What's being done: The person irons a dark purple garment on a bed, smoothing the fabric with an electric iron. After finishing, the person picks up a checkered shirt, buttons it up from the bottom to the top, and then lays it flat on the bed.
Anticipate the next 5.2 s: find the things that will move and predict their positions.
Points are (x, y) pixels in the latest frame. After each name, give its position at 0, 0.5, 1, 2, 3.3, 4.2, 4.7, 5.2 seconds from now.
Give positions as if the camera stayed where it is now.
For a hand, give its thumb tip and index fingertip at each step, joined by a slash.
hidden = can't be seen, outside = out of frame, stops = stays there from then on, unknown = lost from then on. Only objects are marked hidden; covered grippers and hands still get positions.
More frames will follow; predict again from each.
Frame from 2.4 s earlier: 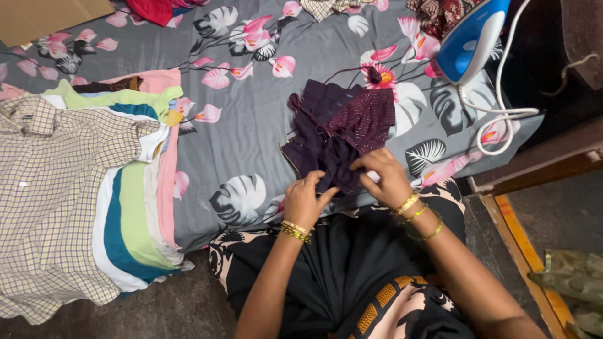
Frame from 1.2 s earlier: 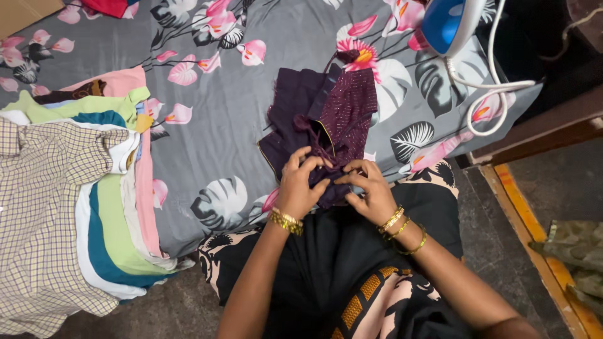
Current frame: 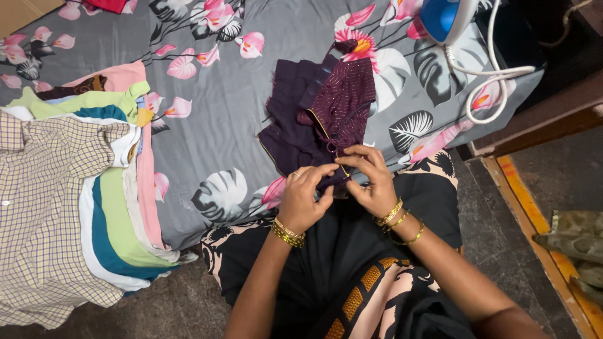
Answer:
dark purple blouse: (318, 115) (315, 119) (308, 123) (333, 181) (224, 27) (254, 117) (256, 125) (260, 124)
left hand: (331, 189)/(334, 168) (327, 190)/(305, 155) (304, 192)/(272, 163) (300, 234)/(276, 211) outside (260, 190)/(251, 182) (253, 175)/(231, 168) (250, 163)/(245, 166)
right hand: (350, 180)/(342, 160) (336, 180)/(333, 170) (339, 145)/(328, 135) (350, 106)/(334, 88) outside (320, 157)/(309, 153) (321, 166)/(309, 163) (323, 165)/(311, 161)

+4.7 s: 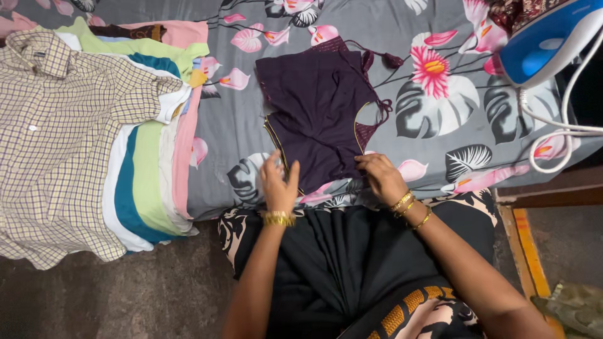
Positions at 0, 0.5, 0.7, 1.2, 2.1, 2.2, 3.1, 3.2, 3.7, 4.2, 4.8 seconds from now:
dark purple blouse: (317, 115) (315, 114) (313, 115) (313, 121) (314, 120) (314, 121) (313, 124) (313, 127) (309, 117) (309, 115) (310, 124)
blue and white electric iron: (551, 42) (551, 42) (551, 42) (551, 42) (551, 42) (551, 42) (434, 120) (392, 146) (332, 155) (306, 154) (340, 169)
left hand: (298, 165)/(277, 151) (291, 151)/(281, 152) (289, 157)/(260, 146) (302, 179)/(282, 158) (323, 185)/(287, 163) (321, 187)/(285, 165) (306, 183)/(284, 155) (307, 184)/(285, 157) (316, 186)/(282, 164) (321, 190)/(286, 171) (321, 193)/(285, 172)
right hand: (369, 173)/(359, 167) (372, 173)/(363, 166) (371, 173)/(363, 167) (376, 175)/(366, 167) (416, 159)/(409, 139) (470, 121)/(483, 109) (433, 116)/(448, 115) (388, 135)/(398, 135) (320, 161)/(330, 145) (286, 155)/(300, 143) (328, 173)/(339, 157)

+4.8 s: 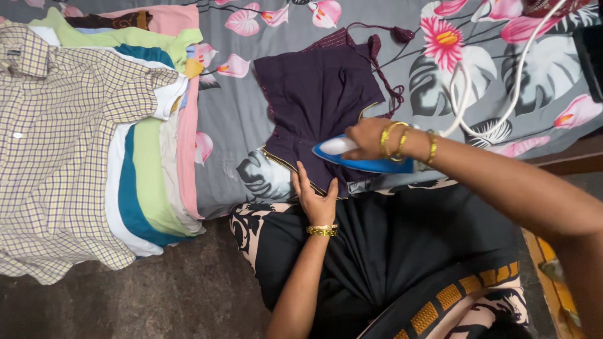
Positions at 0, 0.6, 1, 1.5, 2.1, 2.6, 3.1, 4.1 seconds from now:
dark purple blouse: (320, 108) (316, 106) (316, 98) (312, 130) (310, 118) (316, 115) (321, 112) (325, 113)
blue and white electric iron: (360, 154) (343, 149) (343, 134) (315, 104) (335, 97) (350, 76) (367, 67) (431, 112)
right hand: (345, 160)/(355, 141) (323, 151)/(337, 136) (324, 131)/(339, 118) (294, 91)/(305, 83) (312, 78)/(327, 69) (331, 54)/(344, 46) (349, 40)/(366, 35) (412, 98)/(431, 89)

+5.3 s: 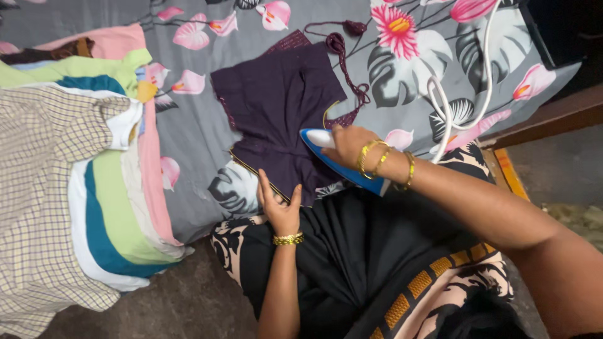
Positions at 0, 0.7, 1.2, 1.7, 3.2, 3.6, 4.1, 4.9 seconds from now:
dark purple blouse: (281, 115) (279, 114) (283, 119) (291, 113) (286, 99) (320, 126) outside (322, 97)
blue and white electric iron: (344, 160) (342, 159) (391, 158) (485, 19) (500, 16) stops
left hand: (300, 188)/(260, 170) (298, 190)/(258, 171) (296, 191)/(258, 174) (355, 185)/(348, 167) (264, 82)/(262, 85) (259, 27)/(278, 30) outside (261, 161)/(262, 160)
right hand: (325, 151)/(340, 136) (319, 152)/(332, 133) (379, 158)/(383, 135) (478, 18)/(492, 18) (476, 77)/(506, 58) (435, 133)/(438, 108) (470, 124)/(468, 115) (469, 105)/(475, 102)

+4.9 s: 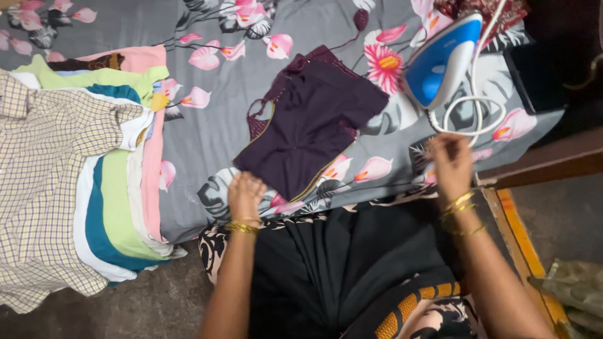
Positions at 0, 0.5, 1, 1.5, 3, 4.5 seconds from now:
blue and white electric iron: (443, 64) (426, 56) (304, 151) (274, 128) (267, 142) (267, 174)
left hand: (246, 175)/(248, 175) (284, 184)/(246, 175) (289, 188)/(256, 178) (280, 187)/(248, 169) (261, 176)/(245, 173) (265, 181)/(244, 162)
right hand: (434, 141)/(440, 139) (421, 82)/(435, 71) (317, 144)/(335, 128) (288, 133)/(294, 114) (283, 145)/(274, 132) (263, 171)/(279, 154)

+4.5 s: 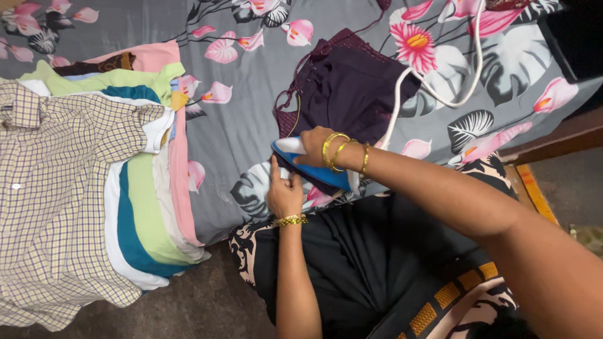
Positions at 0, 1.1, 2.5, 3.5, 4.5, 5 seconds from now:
blue and white electric iron: (313, 164) (364, 135) (387, 90) (356, 71) (421, 84) (463, 103)
left hand: (295, 174)/(272, 155) (344, 159)/(314, 134) (341, 175)/(315, 149) stops
right hand: (296, 163)/(310, 144) (346, 121)/(365, 120) (373, 80)/(390, 66) (337, 56)/(353, 49) (404, 61)/(426, 61) (452, 81)/(476, 83)

